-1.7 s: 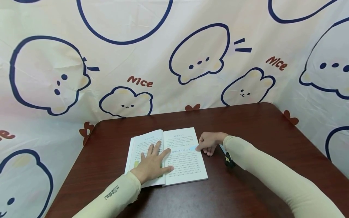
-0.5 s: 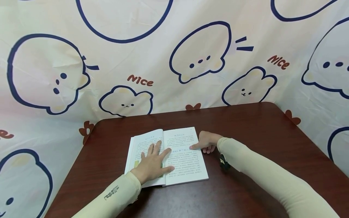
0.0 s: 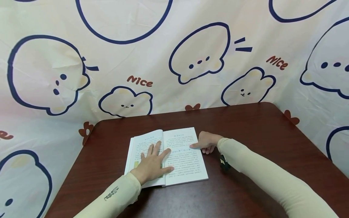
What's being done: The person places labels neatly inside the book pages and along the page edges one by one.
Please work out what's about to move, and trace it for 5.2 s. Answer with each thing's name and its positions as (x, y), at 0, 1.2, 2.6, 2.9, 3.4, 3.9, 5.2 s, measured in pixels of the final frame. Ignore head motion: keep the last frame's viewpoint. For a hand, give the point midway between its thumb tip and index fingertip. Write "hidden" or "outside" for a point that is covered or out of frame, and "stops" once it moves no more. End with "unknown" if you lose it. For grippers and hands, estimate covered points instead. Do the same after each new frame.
light blue sticky label pad: (225, 151) (225, 151) (225, 151) (225, 151) (225, 151) (226, 151) (229, 158)
right hand: (192, 149) (199, 146) (201, 148) (202, 143) (214, 145) (220, 150) (219, 147)

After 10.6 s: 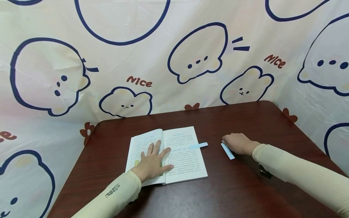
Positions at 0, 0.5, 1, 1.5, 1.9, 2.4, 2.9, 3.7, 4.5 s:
light blue label strip: hidden hidden hidden (228, 137) (228, 137) (224, 138) (222, 133) (221, 138) (217, 139)
right hand: (220, 143) (224, 143) (222, 142) (221, 138) (221, 139) (220, 141) (218, 137) (218, 136) (215, 142)

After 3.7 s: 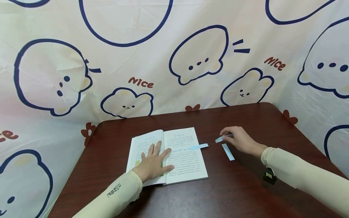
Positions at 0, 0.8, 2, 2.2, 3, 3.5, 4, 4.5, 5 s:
light blue label strip: (221, 139) (217, 140) (203, 152) (201, 152) (197, 154) (196, 155) (196, 155) (195, 155) hidden
right hand: (218, 137) (216, 143) (205, 152) (203, 152) (198, 155) (196, 155) stops

